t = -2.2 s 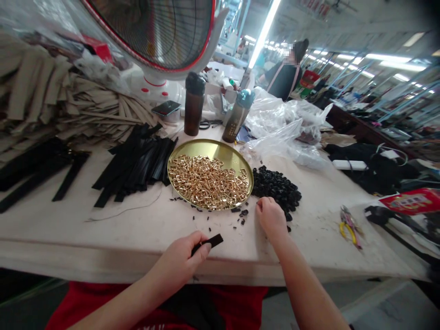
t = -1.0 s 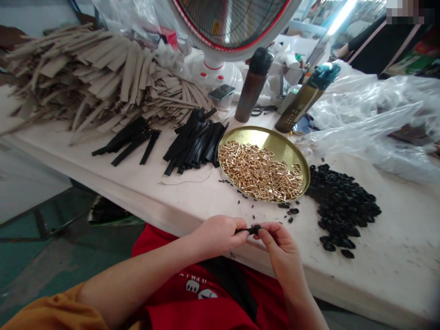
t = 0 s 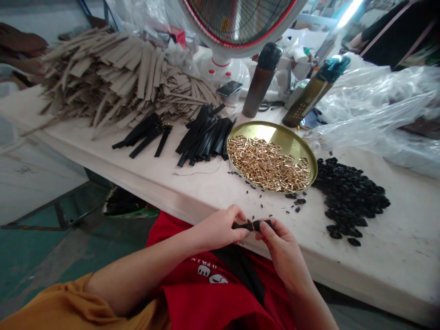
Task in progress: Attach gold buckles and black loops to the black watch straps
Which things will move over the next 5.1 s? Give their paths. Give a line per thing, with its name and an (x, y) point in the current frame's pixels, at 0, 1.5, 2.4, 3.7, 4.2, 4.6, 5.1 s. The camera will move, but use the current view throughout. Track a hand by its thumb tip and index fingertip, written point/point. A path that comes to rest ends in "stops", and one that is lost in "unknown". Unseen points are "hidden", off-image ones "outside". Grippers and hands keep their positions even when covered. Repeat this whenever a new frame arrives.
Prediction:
black watch strap with gold buckle: (247, 225) (245, 242) (245, 241) (245, 240) (249, 243) (243, 242) (242, 241)
left hand: (248, 233)/(247, 226) (244, 247)/(245, 244) (242, 245)/(244, 239) (248, 245)/(240, 254) (248, 241)/(244, 255) (248, 251)/(242, 256) (245, 248)/(237, 256)
right hand: (260, 225)/(256, 227) (256, 236)/(257, 236) (254, 237)/(253, 241) (256, 235)/(256, 239) (257, 237)/(256, 242) (257, 234)/(254, 239) (253, 232)/(251, 240)

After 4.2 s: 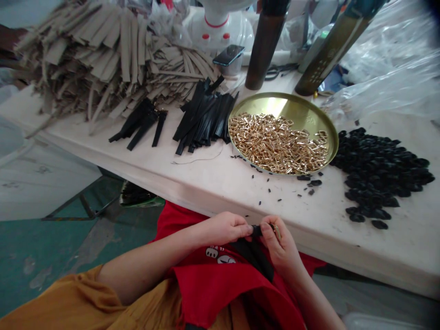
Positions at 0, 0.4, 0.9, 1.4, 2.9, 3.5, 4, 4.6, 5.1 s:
black watch strap with gold buckle: (253, 231) (246, 229) (246, 229) (250, 231) (215, 173) stops
black watch strap: hidden hidden hidden hidden (204, 98) (243, 228) (245, 222) (263, 204) (265, 215)
small black loop: hidden hidden hidden hidden hidden (314, 180) (283, 196) (269, 202) (269, 215)
left hand: (252, 229)/(248, 242) (253, 239)/(247, 244) (250, 236)/(241, 244) (251, 237)/(241, 249) (208, 99)/(205, 95) (258, 232)/(258, 236) (265, 211)/(272, 213) (260, 205)/(259, 217) (264, 218)/(266, 228)
right hand: (263, 224)/(261, 229) (262, 221)/(260, 226) (258, 220)/(256, 227) (260, 225)/(251, 223) (261, 187)/(254, 181) (320, 183)/(315, 179) (285, 194)/(279, 190) (273, 201)/(267, 196) (271, 215)/(264, 210)

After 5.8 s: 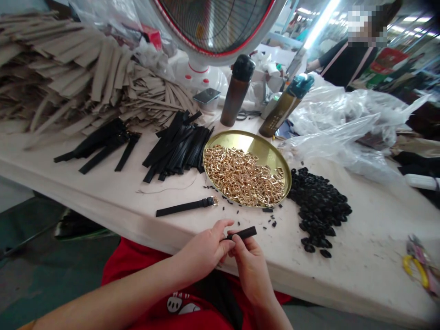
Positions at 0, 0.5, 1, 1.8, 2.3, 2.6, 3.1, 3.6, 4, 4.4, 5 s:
black watch strap: (238, 236) (229, 218) (222, 216) (222, 222) (227, 231) (226, 237) (226, 242) (226, 245) (233, 242) (232, 250) (236, 253)
gold buckle: hidden (265, 192) (240, 219) (233, 231) (235, 230) (245, 228) (233, 234) (232, 240) (225, 244) (223, 253) (226, 254)
left hand: (229, 241)/(234, 227) (225, 224)/(226, 227) (235, 227)/(231, 224) (231, 236)/(229, 237) (234, 238)/(234, 241) (227, 242)/(226, 249) (226, 248)/(226, 261) (225, 252)/(223, 262) (228, 254)/(226, 266) (221, 260)/(217, 279) (228, 259)/(223, 278)
right hand: (237, 238)/(231, 236) (266, 192)/(269, 194) (247, 219)/(245, 213) (234, 233)/(232, 222) (234, 235)/(235, 231) (246, 230)/(248, 228) (237, 236)/(237, 228) (239, 234)/(243, 224) (232, 243)/(231, 238) (233, 253)/(228, 257) (235, 257)/(233, 257)

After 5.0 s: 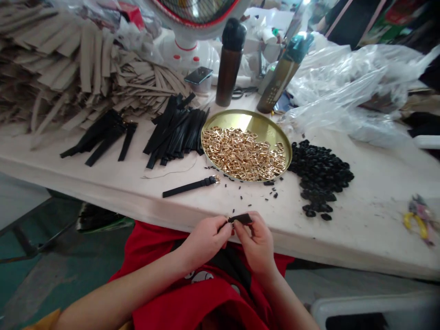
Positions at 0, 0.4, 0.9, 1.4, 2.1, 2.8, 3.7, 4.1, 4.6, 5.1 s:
black watch strap: (238, 219) (246, 210) (241, 213) (244, 224) (244, 209) (237, 207) (231, 215) (234, 215) (235, 221) (228, 233)
gold buckle: (229, 221) (238, 215) (236, 213) (233, 223) hidden hidden hidden hidden (225, 217) (234, 227)
small black loop: hidden hidden hidden hidden (306, 207) (259, 200) (241, 210) (242, 214) (234, 222) hidden
left hand: (231, 225)/(228, 240) (239, 217)/(235, 231) (238, 216)/(233, 229) (237, 230)/(232, 241) (244, 210)/(242, 217) (238, 210)/(237, 215) (235, 218)/(234, 227) (235, 218)/(237, 225) (229, 226)/(229, 218) (233, 235)/(226, 230)
right hand: (237, 223)/(236, 223) (245, 214)/(244, 217) (243, 217)/(242, 222) (241, 228)/(240, 228) (307, 209)/(304, 203) (255, 203)/(258, 200) (245, 209)/(245, 207) (245, 214)/(243, 216) (251, 222)/(239, 226) (237, 233)/(229, 234)

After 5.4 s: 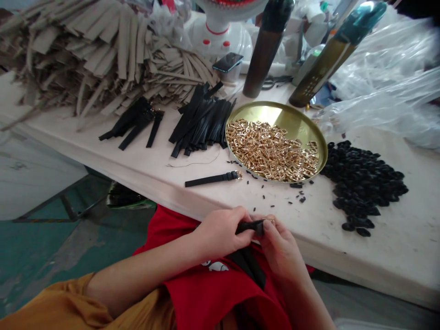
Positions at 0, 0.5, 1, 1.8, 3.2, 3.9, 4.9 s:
black watch strap: (247, 226) (250, 229) (244, 252) (240, 324) (286, 230) (260, 240) (242, 201)
gold buckle: (270, 219) (275, 231) (265, 255) (273, 281) (287, 238) (275, 241) (270, 208)
left hand: (250, 232)/(249, 225) (252, 241)/(253, 229) (244, 257)/(246, 250) (238, 296)/(247, 264) (271, 241)/(263, 245) (257, 238)/(241, 251) (246, 213)/(241, 220)
right hand: (265, 222)/(262, 225) (256, 225)/(257, 226) (249, 251)/(248, 252) (252, 279)/(253, 277) (277, 227)/(272, 231) (260, 233)/(257, 234) (255, 199)/(254, 201)

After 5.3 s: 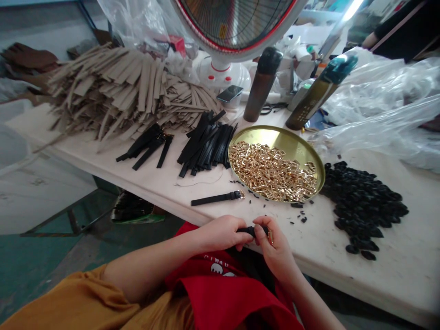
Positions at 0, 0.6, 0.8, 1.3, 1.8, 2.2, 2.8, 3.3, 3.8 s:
black watch strap: (247, 231) (248, 235) (250, 236) (251, 231) (220, 185) (215, 183) stops
black watch strap: hidden hidden hidden hidden hidden hidden (265, 214) (261, 215) (235, 212)
gold buckle: (270, 236) (274, 235) (271, 237) (270, 238) (233, 184) (231, 177) stops
left hand: (252, 239)/(244, 245) (248, 234)/(238, 249) (253, 235)/(244, 247) (256, 237)/(253, 245) (223, 185)/(216, 189) (213, 154)/(210, 155) (237, 193)/(230, 194) (247, 204)/(244, 202) (253, 188)/(252, 196)
right hand: (257, 227)/(254, 225) (257, 227)/(249, 219) (255, 231)/(247, 224) (260, 225)/(251, 216) (251, 207)/(249, 199) (250, 207)/(247, 203) (284, 217)/(281, 225) (301, 241)/(296, 242) (329, 223)/(324, 217)

